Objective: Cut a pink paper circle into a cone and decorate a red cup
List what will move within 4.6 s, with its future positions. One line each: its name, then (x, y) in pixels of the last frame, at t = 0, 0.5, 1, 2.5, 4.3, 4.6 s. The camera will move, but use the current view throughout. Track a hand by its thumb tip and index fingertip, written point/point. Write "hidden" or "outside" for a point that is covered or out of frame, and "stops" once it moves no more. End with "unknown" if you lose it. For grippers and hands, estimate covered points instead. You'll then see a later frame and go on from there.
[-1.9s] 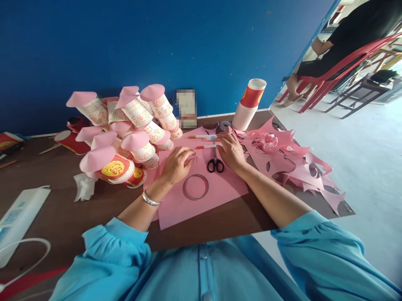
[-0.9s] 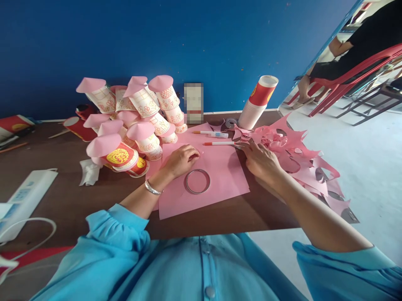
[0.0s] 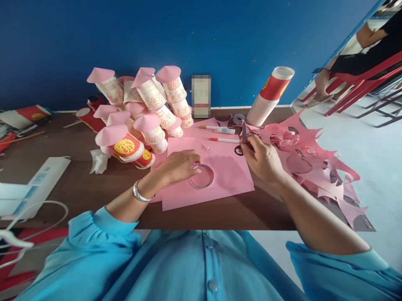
black-handled scissors: (244, 140) (234, 151) (243, 155) (237, 150) (295, 141) (291, 131)
red and white paper ring: (202, 176) (144, 186) (118, 185) stops
pink paper sheet with traced circle: (207, 169) (207, 169) (207, 169) (208, 165) hidden (181, 129)
left hand: (199, 168)/(198, 165) (137, 175)/(135, 176) (118, 181)/(121, 181) (190, 182)/(190, 186) unknown
right hand: (245, 146)/(242, 148) (236, 154)/(231, 155) (237, 153)/(231, 154) (233, 152)/(231, 153) (295, 144)/(280, 131) (295, 133)/(279, 120)

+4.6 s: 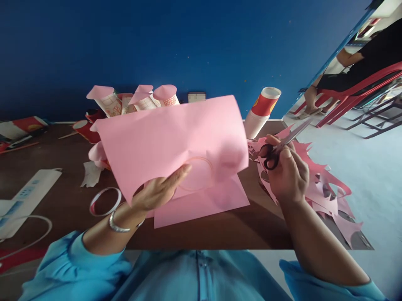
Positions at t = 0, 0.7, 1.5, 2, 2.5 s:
black-handled scissors: (280, 148) (228, 167) (232, 166) (227, 172) (227, 170)
pink paper sheet with traced circle: (175, 146) (149, 128) (151, 120) (165, 135) (167, 140)
left hand: (169, 178)/(185, 163) (176, 152)/(189, 134) (179, 143)/(192, 124) (193, 157)/(209, 143) (193, 159)/(207, 145)
right hand: (284, 151)/(268, 138) (223, 177)/(220, 165) (232, 178)/(224, 162) (232, 183)/(215, 178) (230, 180)/(217, 184)

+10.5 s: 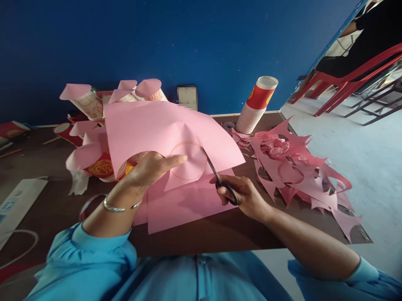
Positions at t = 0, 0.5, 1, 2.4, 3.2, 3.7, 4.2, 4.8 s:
pink paper sheet with traced circle: (173, 138) (173, 139) (172, 134) (184, 141) (183, 141) (185, 141) (185, 143) (180, 139)
left hand: (184, 159)/(152, 167) (185, 158)/(151, 165) (186, 157)/(155, 163) (192, 161)/(160, 160) (191, 161)/(158, 160) (190, 161)/(158, 160) (187, 162)/(159, 160) (186, 164)/(152, 160)
right hand: (216, 188)/(214, 189) (216, 188)/(212, 187) (218, 189)/(212, 188) (218, 187)/(212, 187) (220, 187)/(213, 189) (219, 188)/(220, 199) (218, 191)/(217, 200) (219, 194)/(208, 193)

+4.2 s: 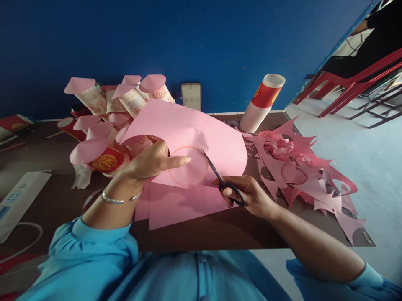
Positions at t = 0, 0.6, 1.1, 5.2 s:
pink paper sheet with traced circle: (188, 140) (184, 136) (178, 134) (218, 151)
left hand: (191, 159)/(162, 156) (190, 161)/(156, 156) (189, 159)/(157, 153) (201, 155)/(195, 127)
right hand: (221, 189)/(220, 199) (223, 192)/(211, 191) (223, 193)/(213, 191) (223, 183)/(214, 180)

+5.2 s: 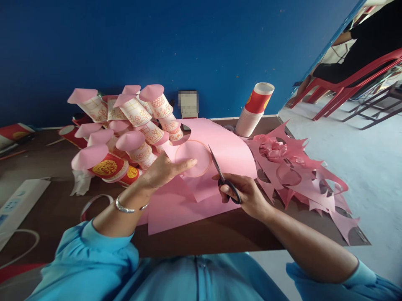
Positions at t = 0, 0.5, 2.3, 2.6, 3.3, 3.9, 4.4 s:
pink paper sheet with traced circle: (214, 155) (213, 156) (210, 150) (209, 154) (208, 155) (210, 162) (211, 158)
left hand: (198, 159)/(192, 132) (198, 158)/(192, 132) (195, 162)/(191, 161) (198, 161)/(194, 130) (197, 155)/(195, 143) (194, 152)/(182, 160) (195, 156)/(181, 164)
right hand: (219, 185)/(211, 183) (220, 185)/(211, 183) (220, 188)/(211, 185) (220, 187)/(212, 187) (219, 188)/(208, 182) (224, 190)/(210, 188) (220, 189)/(215, 194)

